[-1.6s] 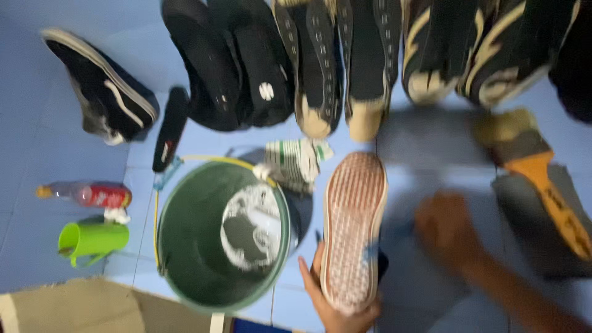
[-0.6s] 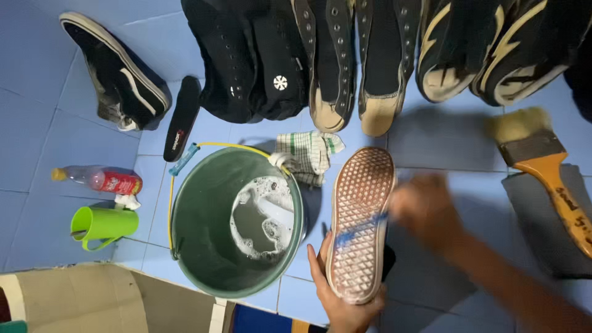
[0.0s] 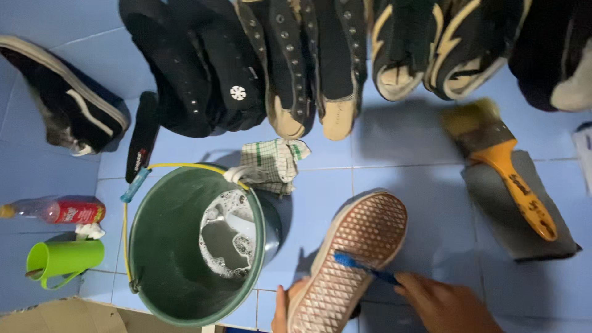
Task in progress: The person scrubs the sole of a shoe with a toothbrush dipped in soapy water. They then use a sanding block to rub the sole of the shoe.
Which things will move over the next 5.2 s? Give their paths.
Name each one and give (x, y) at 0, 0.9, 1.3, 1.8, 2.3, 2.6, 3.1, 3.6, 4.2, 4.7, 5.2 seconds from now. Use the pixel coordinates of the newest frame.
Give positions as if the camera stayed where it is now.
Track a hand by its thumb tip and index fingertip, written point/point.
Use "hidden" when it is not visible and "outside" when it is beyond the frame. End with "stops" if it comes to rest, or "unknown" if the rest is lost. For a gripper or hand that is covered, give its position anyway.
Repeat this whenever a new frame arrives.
black sneaker with brown waffle sole: (347, 268) (342, 269) (336, 264) (340, 264) (347, 259) (337, 263) (335, 265) (337, 265) (347, 270) (344, 272) (352, 282)
blue toothbrush: (372, 270) (404, 235) (409, 218) (409, 216) (397, 244) (400, 256) (419, 239) (410, 242) (393, 233) (380, 255) (363, 303)
left hand: (290, 302)/(277, 285) (271, 275)/(308, 273) (268, 283)/(299, 277) (271, 282)/(305, 279) (304, 320)/(269, 265) (267, 269)/(304, 265) (297, 327)/(258, 269) (285, 308)/(263, 269) (280, 294)/(307, 274) (287, 314)/(280, 275) outside/(263, 287)
right hand: (403, 306)/(397, 285) (419, 272)/(415, 265) (415, 250)/(425, 256) (418, 252)/(422, 258) (408, 285)/(422, 282) (417, 294)/(425, 289) (426, 280)/(437, 282) (424, 284)/(433, 281) (412, 283)/(412, 262) (401, 295)/(407, 294) outside/(391, 318)

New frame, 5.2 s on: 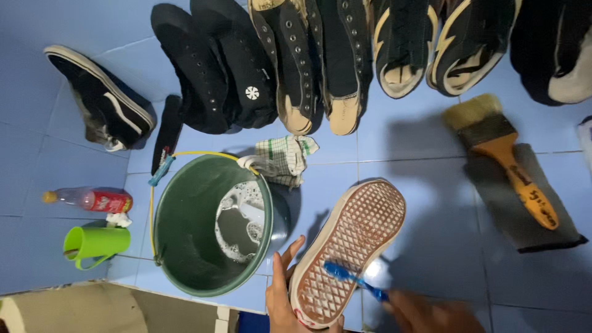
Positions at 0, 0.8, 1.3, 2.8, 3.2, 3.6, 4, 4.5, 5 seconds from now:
black sneaker with brown waffle sole: (347, 253) (343, 250) (339, 246) (333, 241) (334, 245) stops
blue toothbrush: (363, 285) (360, 270) (363, 285) (364, 294) (371, 253) (362, 243) (368, 239) (360, 252) (354, 272)
left hand: (336, 306)/(267, 254) (337, 303)/(267, 253) (330, 302)/(267, 246) (318, 308)/(264, 243) (329, 296)/(263, 245) (326, 296)/(262, 246) (270, 256)/(300, 239) (271, 255)/(301, 241) (269, 251)/(299, 238)
right hand: (394, 314)/(389, 299) (386, 267)/(384, 261) (381, 268)/(400, 258) (378, 283)/(400, 280) (385, 240)/(397, 240) (377, 218)/(380, 218) (383, 207)/(384, 206) (379, 216)/(381, 213) (373, 231)/(376, 229)

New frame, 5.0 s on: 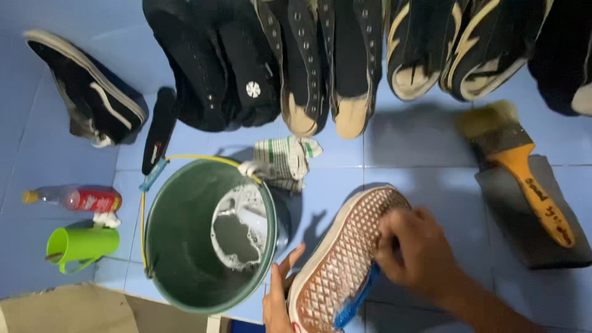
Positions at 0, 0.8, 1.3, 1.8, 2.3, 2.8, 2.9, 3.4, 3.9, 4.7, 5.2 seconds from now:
black sneaker with brown waffle sole: (344, 262) (346, 264) (350, 252) (347, 259) (343, 259) (347, 260) (345, 262) (349, 261) (345, 258) (329, 261) (328, 261)
blue toothbrush: (364, 290) (374, 225) (379, 213) (381, 238) (371, 255) (385, 243) (406, 216) (396, 226) (402, 232) (401, 237) (389, 218)
left hand: (272, 264)/(304, 248) (339, 319)/(270, 262) (342, 310)/(268, 257) (275, 282)/(300, 269) (276, 279)/(296, 266) (275, 298)/(296, 278) (279, 295)/(296, 279) (289, 294)/(298, 278) (271, 284)/(296, 268) (256, 291)/(271, 272) (258, 292)/(283, 277)
right hand: (385, 245)/(389, 244) (403, 210)/(407, 201) (417, 193)/(417, 194) (405, 245)/(409, 230) (390, 285)/(400, 286) (404, 280)/(408, 274) (418, 251)/(423, 252) (421, 269)/(412, 251) (424, 266)/(423, 259) (427, 259)/(423, 250) (409, 253)/(418, 251)

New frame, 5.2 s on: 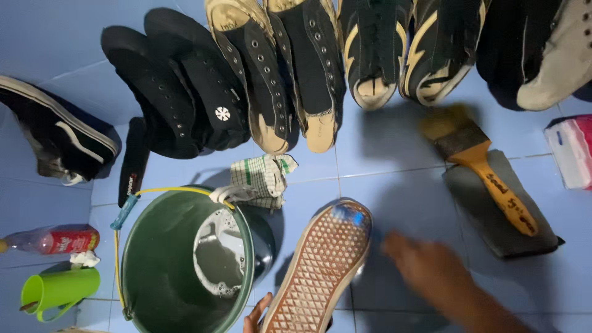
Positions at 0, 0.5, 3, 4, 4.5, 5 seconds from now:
black sneaker with brown waffle sole: (314, 276) (315, 274) (334, 272) (334, 271) (343, 270) (356, 268)
blue toothbrush: (367, 227) (380, 231) (386, 227) (383, 221) (390, 203) (427, 203)
left hand: (247, 318)/(271, 298) (247, 313)/(270, 294) (297, 302)/(302, 301) (292, 304)/(293, 296) unknown
right hand: (389, 260)/(397, 256) (402, 264)/(411, 266) (401, 270)/(406, 274) (398, 259)/(400, 260) (399, 233)/(404, 236) (441, 224)/(439, 225)

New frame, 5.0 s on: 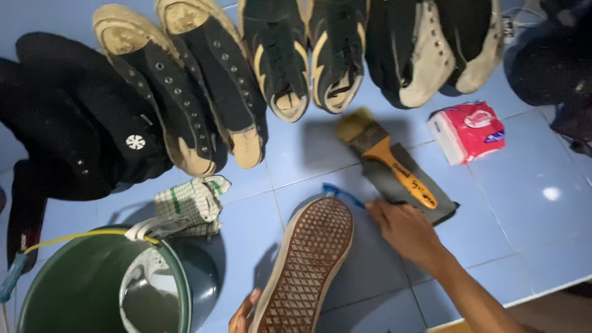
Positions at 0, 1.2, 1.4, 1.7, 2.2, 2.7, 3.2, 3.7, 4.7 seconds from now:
black sneaker with brown waffle sole: (302, 275) (304, 269) (306, 271) (302, 273) (295, 274) (303, 272) (309, 282) (325, 276) (277, 280)
blue toothbrush: (352, 199) (343, 252) (356, 247) (353, 250) (350, 232) (343, 246) (322, 278) (346, 236) (340, 259)
left hand: (263, 317)/(255, 296) (244, 314)/(268, 288) (242, 318)/(266, 291) (237, 315)/(255, 289) (253, 314)/(251, 287) (263, 325)/(258, 297) outside/(281, 306) (300, 307)/(307, 304) (238, 326)/(213, 288)
right hand: (366, 215)/(366, 216) (361, 247)/(364, 255) (367, 232)/(373, 244) (369, 221)/(378, 231) (366, 221)/(374, 227) (357, 232)/(370, 244) (331, 224)/(344, 235) (359, 214)/(368, 216) (353, 233)/(362, 248)

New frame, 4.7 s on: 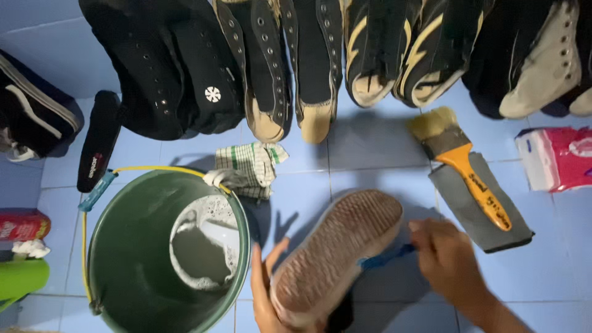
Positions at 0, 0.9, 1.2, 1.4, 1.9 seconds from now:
black sneaker with brown waffle sole: (333, 257) (338, 257) (342, 258) (347, 256) (341, 265)
blue toothbrush: (395, 254) (376, 241) (404, 237) (395, 261) (387, 257)
left hand: (291, 289)/(269, 247) (319, 305)/(264, 253) (322, 302)/(270, 255) (298, 295)/(276, 263) (279, 293)/(288, 271)
right hand: (417, 232)/(422, 249) (410, 239)/(414, 254) (429, 234)/(433, 256) (427, 243)/(432, 261) (425, 238)/(423, 236)

